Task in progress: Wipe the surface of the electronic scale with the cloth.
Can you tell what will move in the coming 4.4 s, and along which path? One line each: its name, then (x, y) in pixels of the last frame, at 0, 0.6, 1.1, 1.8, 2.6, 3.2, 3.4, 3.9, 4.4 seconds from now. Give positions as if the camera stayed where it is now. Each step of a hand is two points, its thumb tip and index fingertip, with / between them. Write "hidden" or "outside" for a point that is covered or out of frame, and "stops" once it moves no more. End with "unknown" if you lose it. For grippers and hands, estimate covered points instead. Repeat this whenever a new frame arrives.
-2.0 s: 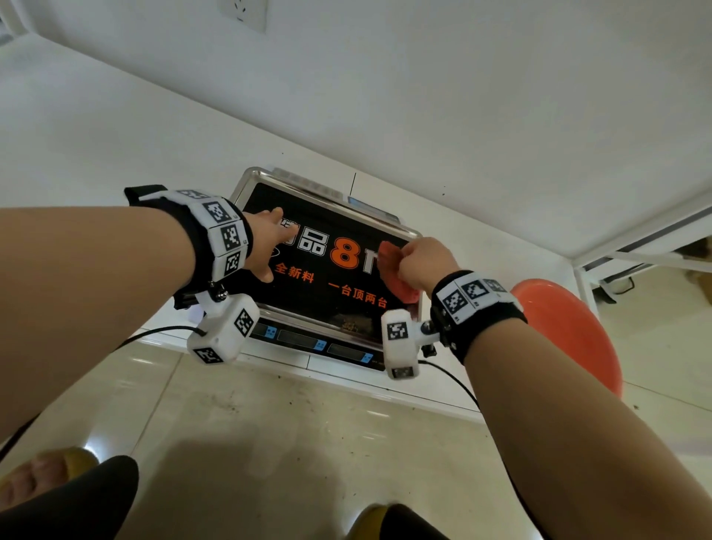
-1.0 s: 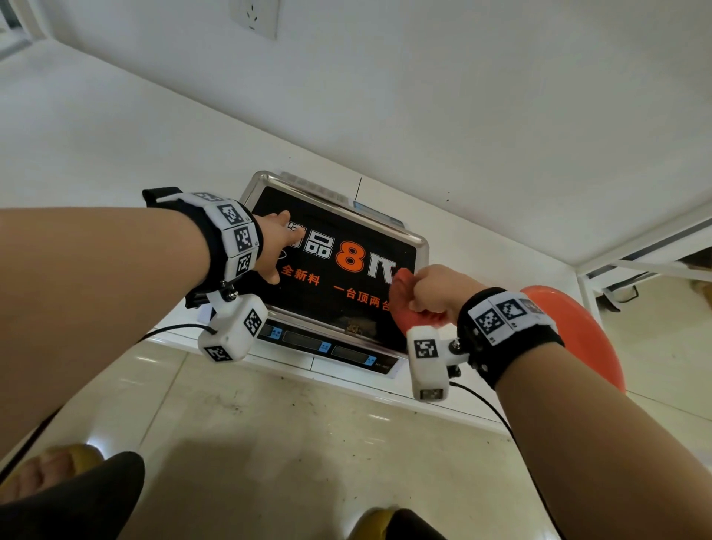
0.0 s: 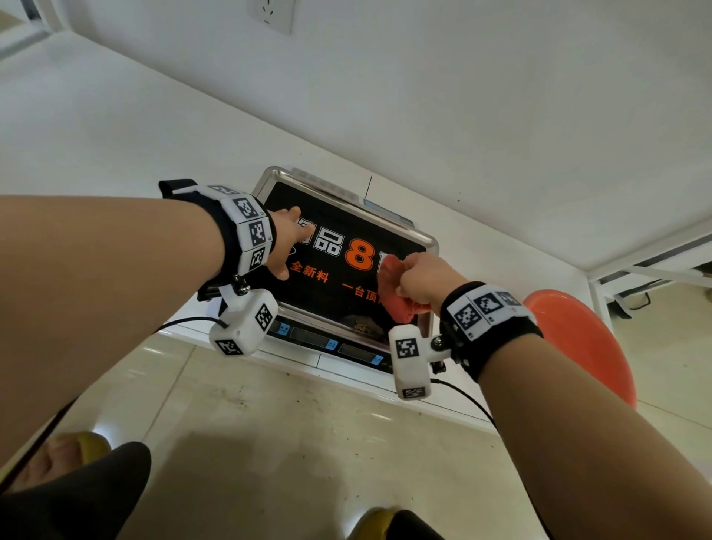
red cloth: (393, 289) (400, 303) (412, 305) (381, 311) (401, 298) (392, 289) (399, 280) (394, 296) (396, 290)
right hand: (401, 288)/(393, 286) (409, 297)/(398, 294) (421, 300)/(413, 301) (389, 317)/(383, 307) (412, 303)/(402, 291) (404, 293)/(389, 282) (407, 285)/(399, 275) (397, 286)/(396, 278) (411, 271)/(415, 259)

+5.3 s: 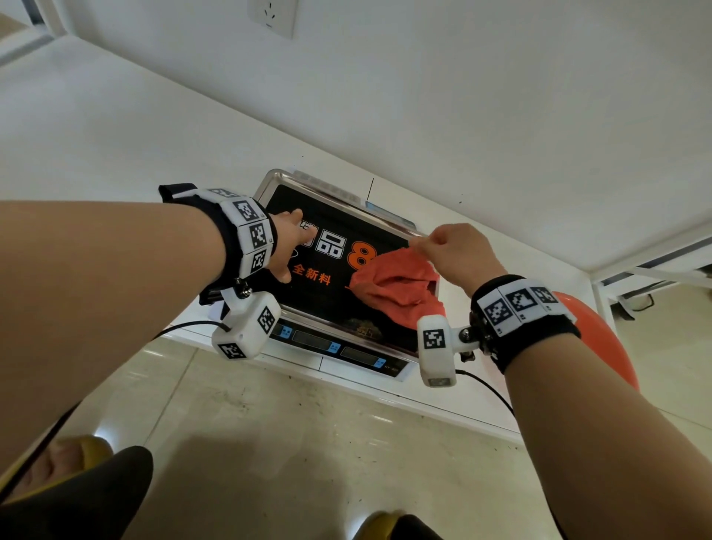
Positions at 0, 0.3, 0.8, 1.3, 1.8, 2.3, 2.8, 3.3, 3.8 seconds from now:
red cloth: (397, 286) (393, 292) (388, 292) (374, 307) (365, 314) (350, 318) (355, 325) (352, 322) (350, 330)
right hand: (411, 238)/(424, 255) (385, 279)/(392, 277) (386, 310)/(392, 305) (375, 305)/(370, 300) (354, 350)/(339, 302) (349, 350)/(331, 314) (350, 345)/(355, 333) (348, 343)/(354, 331) (353, 338)/(340, 326)

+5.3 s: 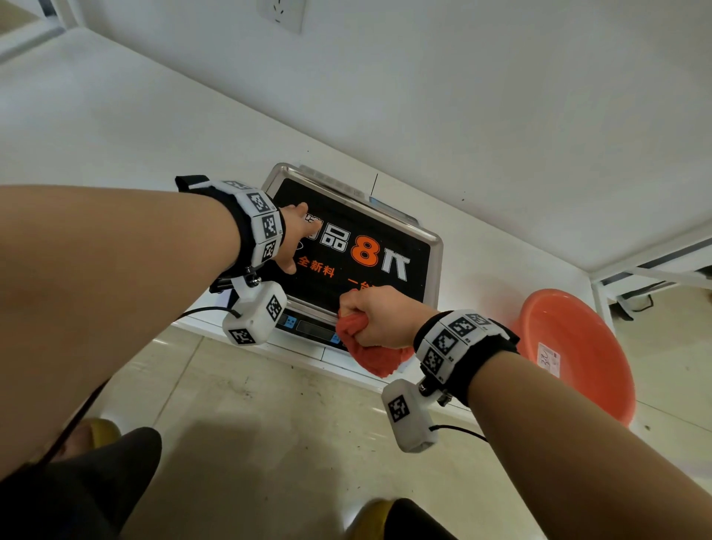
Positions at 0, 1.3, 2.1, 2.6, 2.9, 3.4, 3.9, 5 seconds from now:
red cloth: (369, 345) (404, 302) (398, 329) (415, 313) (394, 327) (431, 264) (370, 261) (352, 241)
left hand: (291, 269)/(318, 218) (291, 270)/(318, 221) (292, 269)/(318, 218) (291, 269)/(317, 220) (291, 269)/(318, 219) (291, 268)/(318, 218) (292, 270)/(319, 219) (270, 221)/(311, 199)
right hand: (360, 330)/(354, 328) (405, 285)/(401, 286) (397, 325)/(379, 312) (416, 305)/(401, 305) (393, 318)/(378, 313) (437, 254)/(421, 244) (374, 261)/(355, 255) (355, 248)/(337, 232)

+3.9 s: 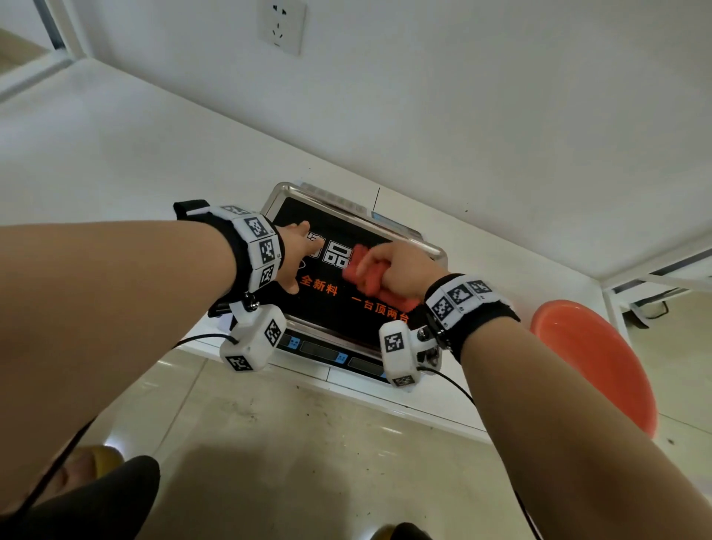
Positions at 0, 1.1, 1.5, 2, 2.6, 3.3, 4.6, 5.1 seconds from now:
red cloth: (373, 278) (355, 258) (289, 295) (388, 287) (404, 289) (427, 270) (399, 274) (389, 337)
left hand: (294, 290)/(321, 237) (271, 242)/(312, 218) (270, 249)/(308, 220) (311, 277)/(309, 247) (305, 278)/(317, 252) (304, 272)/(313, 252) unknown
right hand: (377, 278)/(357, 272) (357, 265)/(339, 250) (315, 291)/(278, 303) (405, 287)/(376, 288) (407, 292)/(389, 293) (427, 270)/(411, 268) (392, 273)/(382, 260) (405, 328)/(376, 345)

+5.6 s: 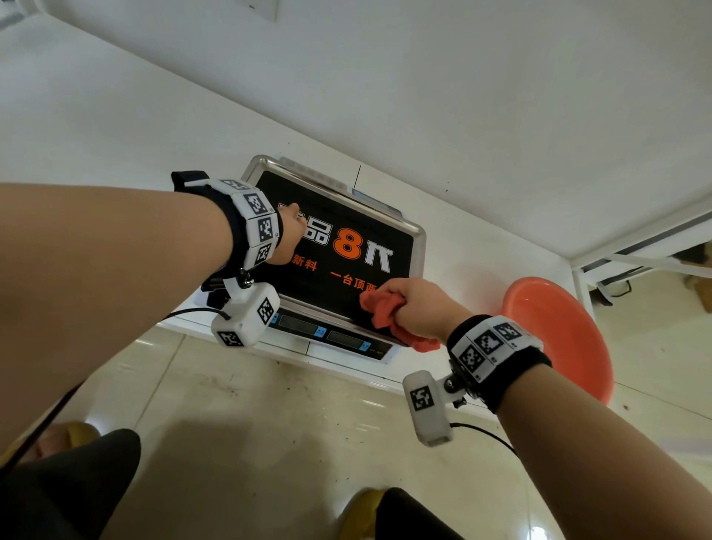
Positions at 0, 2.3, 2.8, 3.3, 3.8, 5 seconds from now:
red cloth: (392, 315) (420, 342) (420, 346) (404, 333) (378, 290) (375, 321)
right hand: (389, 315)/(368, 309) (401, 339)/(399, 330) (405, 346)/(399, 338) (380, 330)/(374, 318) (380, 267)/(383, 253) (379, 332)/(388, 322)

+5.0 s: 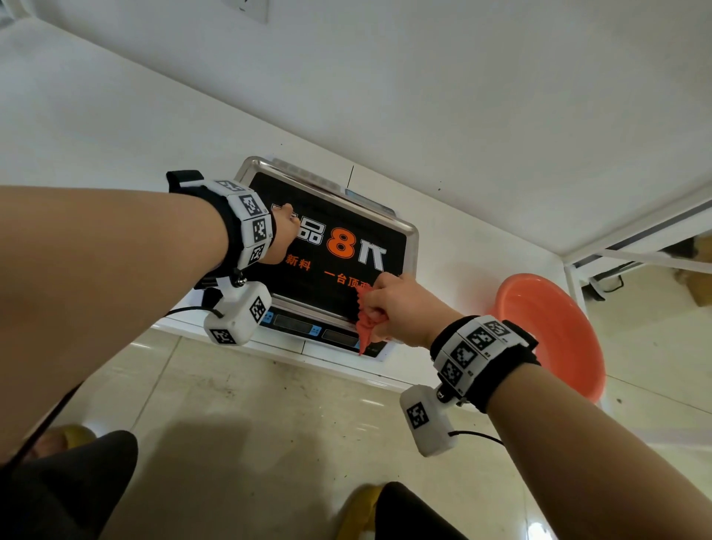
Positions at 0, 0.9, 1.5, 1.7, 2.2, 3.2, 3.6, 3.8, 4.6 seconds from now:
red cloth: (369, 318) (378, 277) (376, 275) (390, 289) (371, 305) (365, 306) (394, 315) (348, 290) (317, 242)
left hand: (272, 246)/(291, 221) (271, 247)/(291, 219) (272, 248)/(291, 219) (272, 248)/(291, 220) (272, 249)/(290, 220) (271, 249)/(290, 221) (273, 248)/(293, 223) (274, 240)/(298, 224) (235, 213)/(259, 209)
right hand: (374, 329)/(382, 320) (377, 279)/(384, 268) (372, 278)/(381, 269) (393, 291)/(392, 286) (365, 296)/(373, 295) (354, 300)/(362, 294) (380, 304)/(387, 308) (348, 279)/(352, 281) (310, 234)/(316, 232)

